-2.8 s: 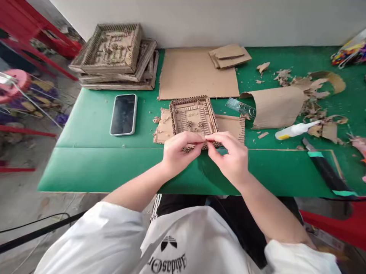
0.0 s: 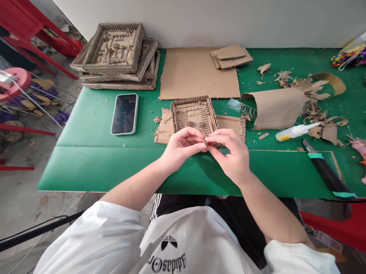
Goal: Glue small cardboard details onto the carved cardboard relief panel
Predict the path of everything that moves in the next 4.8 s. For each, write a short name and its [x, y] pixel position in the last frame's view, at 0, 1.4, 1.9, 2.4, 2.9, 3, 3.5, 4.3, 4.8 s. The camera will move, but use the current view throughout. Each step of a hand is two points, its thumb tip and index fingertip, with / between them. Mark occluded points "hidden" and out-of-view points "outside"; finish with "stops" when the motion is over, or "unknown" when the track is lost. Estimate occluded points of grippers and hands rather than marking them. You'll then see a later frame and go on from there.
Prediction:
small cardboard detail piece: [206, 142] [189, 138] [189, 135] [190, 132] [191, 128] [201, 119] hidden hidden hidden
left hand: [206, 146]/[201, 139] [186, 143]/[193, 143] [182, 141]/[189, 139] [188, 144]/[191, 143] [191, 133]/[195, 132] [199, 120]/[201, 120] [210, 117]/[210, 117] [208, 112]/[209, 112] [212, 117]/[211, 117]
right hand: [208, 144]/[205, 141] [281, 139]/[313, 121] [279, 139]/[307, 122] unknown

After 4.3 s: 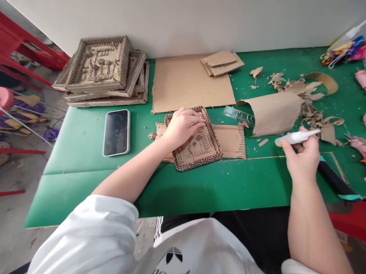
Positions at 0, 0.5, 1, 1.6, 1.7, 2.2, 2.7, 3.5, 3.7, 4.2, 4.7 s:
white glue bottle with yellow label: [295, 138] [295, 138] [294, 138] [294, 138] [294, 138] [294, 138] [294, 138] [325, 136] [335, 107] [259, 62] [224, 102]
left hand: [204, 124]/[205, 123] [209, 128]/[208, 128] [209, 131]/[207, 129] [215, 150]/[213, 148] [214, 151]/[213, 148] [205, 127]/[206, 126] [207, 129]/[206, 128] [161, 78]/[169, 65] [188, 111]/[190, 106] [207, 131]/[206, 128] [191, 103]/[199, 106]
right hand: [279, 142]/[299, 127] [279, 142]/[301, 127] [279, 143]/[302, 127] [279, 144]/[302, 127] [279, 144]/[302, 127] [279, 144]/[303, 128] [279, 144]/[302, 128] [296, 140]/[306, 130] [331, 123]/[312, 107] [268, 46]/[258, 54] [209, 97]/[220, 106]

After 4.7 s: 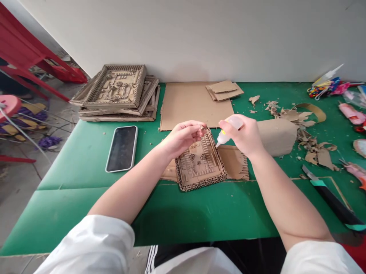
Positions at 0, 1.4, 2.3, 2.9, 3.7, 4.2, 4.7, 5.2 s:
white glue bottle with yellow label: [230, 128] [220, 134] [216, 138] [224, 132] [217, 138] [219, 137] [221, 130] [222, 130]
left hand: [200, 127]/[206, 129] [201, 127]/[200, 123] [203, 130]/[203, 124] stops
right hand: [217, 123]/[226, 130] [208, 134]/[216, 136] [203, 141]/[216, 142] [213, 128]/[221, 135] [205, 136]/[217, 140] [210, 132]/[218, 138] [221, 123]/[216, 118] [215, 125]/[212, 122]

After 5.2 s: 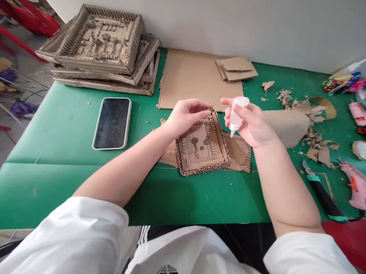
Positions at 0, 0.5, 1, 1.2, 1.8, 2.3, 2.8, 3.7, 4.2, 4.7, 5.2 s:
white glue bottle with yellow label: [237, 114] [241, 118] [244, 116] [242, 114] [230, 118] [229, 118] [229, 118] [228, 119] [228, 119] [237, 115] [251, 113]
small cardboard detail piece: [211, 110] [211, 109] [211, 109] [211, 109] [211, 108] [211, 108] [211, 108] [211, 109] [211, 109] [211, 112] [215, 127]
left hand: [211, 113]/[212, 108] [211, 112]/[212, 107] [211, 112]/[212, 108] [211, 112]/[212, 107] [211, 112]/[212, 107] [211, 113]/[212, 107] [211, 113]/[212, 107] [211, 113]/[212, 108] [211, 114]/[212, 108] [211, 115]/[212, 110] [214, 129]/[217, 128]
right hand: [232, 106]/[225, 103] [232, 99]/[231, 109] [239, 94]/[231, 109] [240, 96]/[232, 113] [223, 110]/[225, 118] [221, 111]/[227, 121] [220, 111]/[227, 121] [217, 113]/[223, 118] [217, 114]/[223, 119] [231, 106]/[229, 115] [252, 100]/[236, 107]

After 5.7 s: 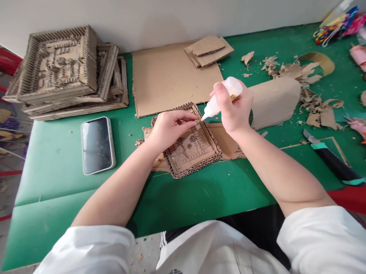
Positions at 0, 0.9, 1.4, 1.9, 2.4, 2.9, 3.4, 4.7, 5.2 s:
white glue bottle with yellow label: [223, 97] [225, 96] [231, 88] [228, 91] [225, 92] [224, 94] stops
left hand: [196, 122]/[198, 120] [197, 122]/[197, 117] [195, 122]/[197, 118] [198, 126]/[202, 124] [200, 128]/[204, 128] [202, 129]/[203, 130] [200, 128]/[201, 132] [185, 130]/[200, 131] [185, 130]/[200, 131]
right hand: [214, 82]/[210, 97] [218, 79]/[211, 95] [232, 74]/[222, 86] [224, 78]/[220, 91] [218, 80]/[219, 94] [217, 81]/[217, 94] [214, 83]/[216, 97] stops

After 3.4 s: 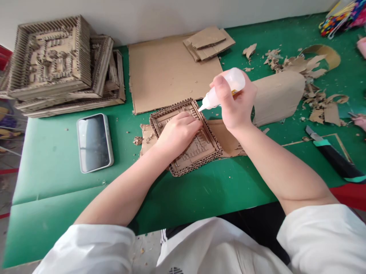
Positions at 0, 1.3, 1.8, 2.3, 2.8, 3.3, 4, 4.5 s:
white glue bottle with yellow label: [224, 88] [224, 89] [224, 89] [224, 89] [225, 89] [225, 88] [233, 80] [240, 73]
left hand: [200, 124]/[201, 129] [184, 127]/[200, 128] [184, 127]/[200, 128] [184, 127]/[199, 128] [185, 127]/[200, 128] [190, 125]/[202, 127] [176, 113]/[190, 118] [161, 94]/[177, 88]
right hand: [214, 75]/[217, 91] [214, 76]/[216, 92] [214, 76]/[218, 93] [213, 75]/[217, 93] [216, 74]/[218, 93] [217, 73]/[218, 92] [245, 51]/[222, 82] [283, 20]/[228, 66]

